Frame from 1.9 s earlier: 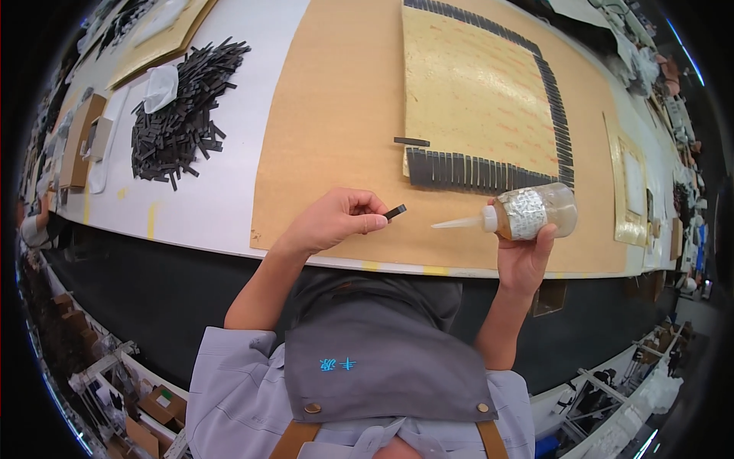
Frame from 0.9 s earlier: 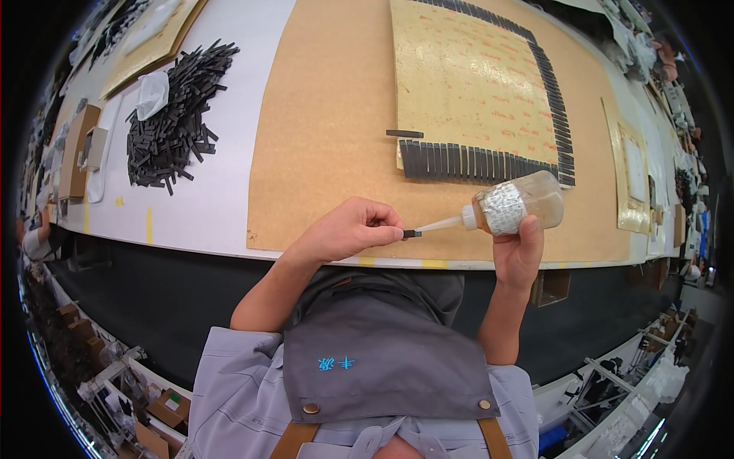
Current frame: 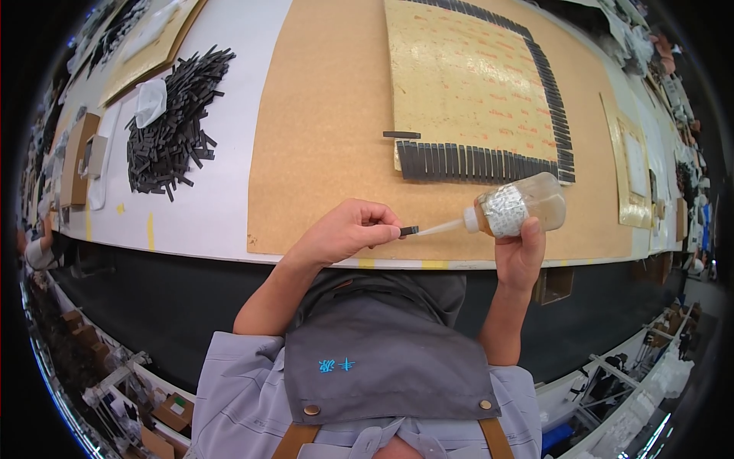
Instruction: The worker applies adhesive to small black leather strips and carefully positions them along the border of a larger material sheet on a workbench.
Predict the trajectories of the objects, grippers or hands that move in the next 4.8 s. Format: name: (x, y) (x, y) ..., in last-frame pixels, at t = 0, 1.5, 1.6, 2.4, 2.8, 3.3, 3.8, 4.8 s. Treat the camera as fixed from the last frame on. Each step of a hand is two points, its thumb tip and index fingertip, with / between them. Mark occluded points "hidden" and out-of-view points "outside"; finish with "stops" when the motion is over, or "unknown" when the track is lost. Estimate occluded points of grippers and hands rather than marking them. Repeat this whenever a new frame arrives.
clear glue bottle with foil wrap and long nozzle: (514, 208) (502, 211) (501, 212) (501, 215) (506, 213) (524, 227) (525, 226) (525, 214)
small black leather strip: (407, 231) (394, 241) (393, 241) (392, 243) (393, 243) (406, 124) stops
left hand: (398, 233)/(397, 237) (382, 243)/(382, 246) (382, 242)/(381, 246) (377, 244)/(379, 248) (379, 245)/(381, 249) (397, 123)/(389, 124) (402, 124)/(394, 126) (227, 140)/(223, 142)
right hand: (535, 223)/(521, 189) (527, 230)/(503, 192) (527, 230)/(503, 193) (524, 233)/(505, 196) (533, 233)/(508, 193) (552, 246)/(527, 206) (551, 246)/(527, 207) (549, 231)/(530, 192)

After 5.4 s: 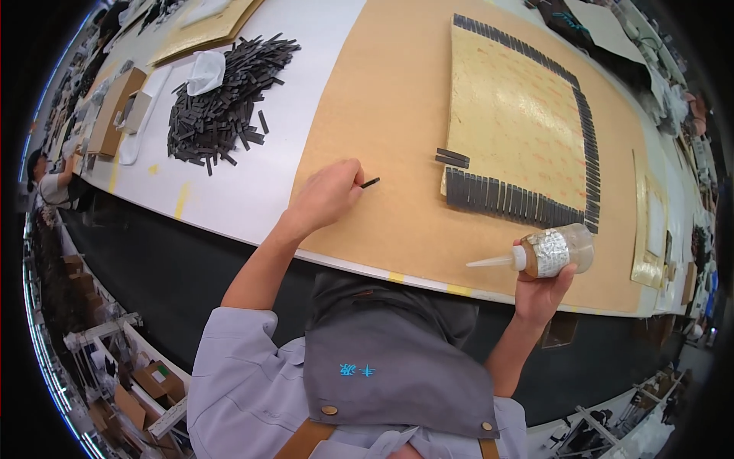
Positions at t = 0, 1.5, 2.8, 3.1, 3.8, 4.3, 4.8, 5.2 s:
clear glue bottle with foil wrap and long nozzle: (552, 251) (538, 247) (550, 261) (544, 254) (533, 249) stops
small black leather strip: (369, 182) (444, 261) (436, 245) (437, 243) (434, 260) stops
left hand: (354, 185)/(350, 179) (431, 262)/(430, 265) (435, 248)/(434, 249) (429, 246)/(433, 247) (423, 260)/(421, 263) stops
right hand: (577, 272)/(564, 232) (557, 265)/(546, 231) (573, 280)/(548, 237) (569, 272)/(549, 234) (551, 269)/(537, 233) stops

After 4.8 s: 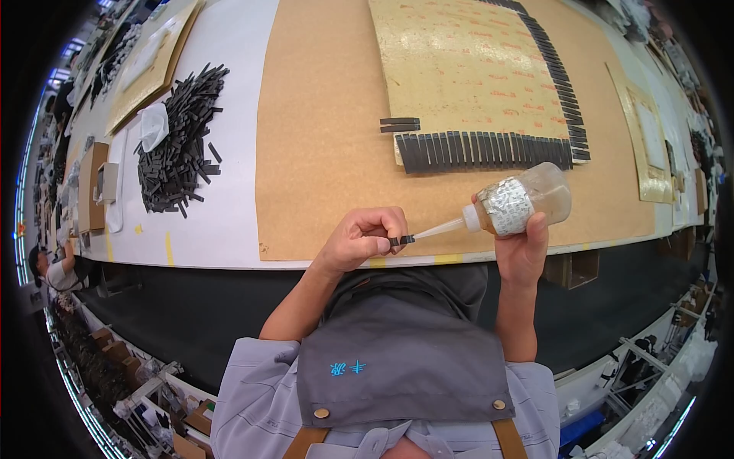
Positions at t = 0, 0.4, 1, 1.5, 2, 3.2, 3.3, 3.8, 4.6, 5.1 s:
clear glue bottle with foil wrap and long nozzle: (517, 202) (513, 202) (537, 208) (520, 202) (529, 206) (536, 213) (534, 211) (531, 191) (530, 189) (517, 191)
small black leather strip: (401, 240) (402, 237) (370, 179) (388, 225) (384, 137) (398, 114) stops
small black leather strip: (214, 153) (214, 153) (214, 153) (214, 153) (214, 153) (214, 153) (214, 153) (232, 145) (404, 215) (415, 228)
left hand: (389, 246)/(391, 247) (389, 242)/(392, 245) (358, 168)/(362, 182) (374, 214)/(380, 224) (378, 145)/(374, 151) (397, 112)/(389, 109) (394, 112)/(386, 109) (227, 156)/(225, 158) (397, 218)/(399, 221) (407, 230)/(409, 234)
right hand: (543, 220)/(521, 180) (538, 219)/(516, 180) (568, 227)/(540, 181) (554, 226)/(518, 175) (558, 227)/(529, 181) (564, 232)/(538, 188) (563, 230)/(536, 186) (562, 207)/(537, 167) (557, 203)/(535, 167) (537, 201)/(524, 172)

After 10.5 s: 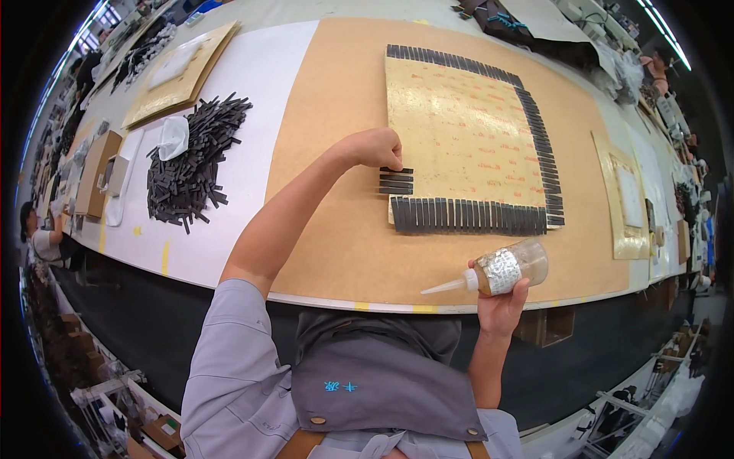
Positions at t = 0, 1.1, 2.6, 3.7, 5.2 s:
clear glue bottle with foil wrap and long nozzle: (507, 269) (506, 259) (514, 249) (492, 255) (493, 257)
small black leather strip: hidden hidden (385, 256) (399, 284) (398, 280)
left hand: (396, 167)/(389, 166) (235, 162)/(237, 157) (377, 268)/(381, 267) (388, 285)/(389, 287) (386, 282)/(389, 287)
right hand: (531, 284)/(510, 250) (528, 273)/(510, 240) (539, 266)/(519, 229) (513, 268)/(500, 237) (512, 268)/(501, 239)

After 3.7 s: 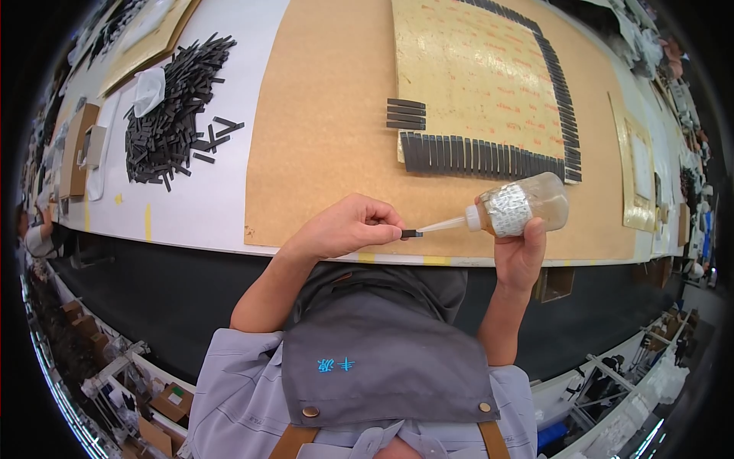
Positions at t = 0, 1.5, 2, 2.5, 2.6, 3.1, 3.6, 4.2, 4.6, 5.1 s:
clear glue bottle with foil wrap and long nozzle: (516, 207) (516, 208) (514, 208) (511, 213) (520, 217) (515, 209) (508, 210) (505, 211) (510, 213) (504, 217)
small black leather strip: (411, 233) (409, 229) (409, 228) (409, 227) (408, 221) (394, 224) (394, 236) stops
right hand: (540, 223)/(524, 187) (539, 224)/(524, 189) (539, 225)/(521, 189) (536, 231)/(516, 195) (550, 232)/(521, 193) (545, 227)/(519, 188) (535, 231)/(508, 189) (526, 231)/(508, 191) (534, 234)/(512, 192) (530, 236)/(508, 197)

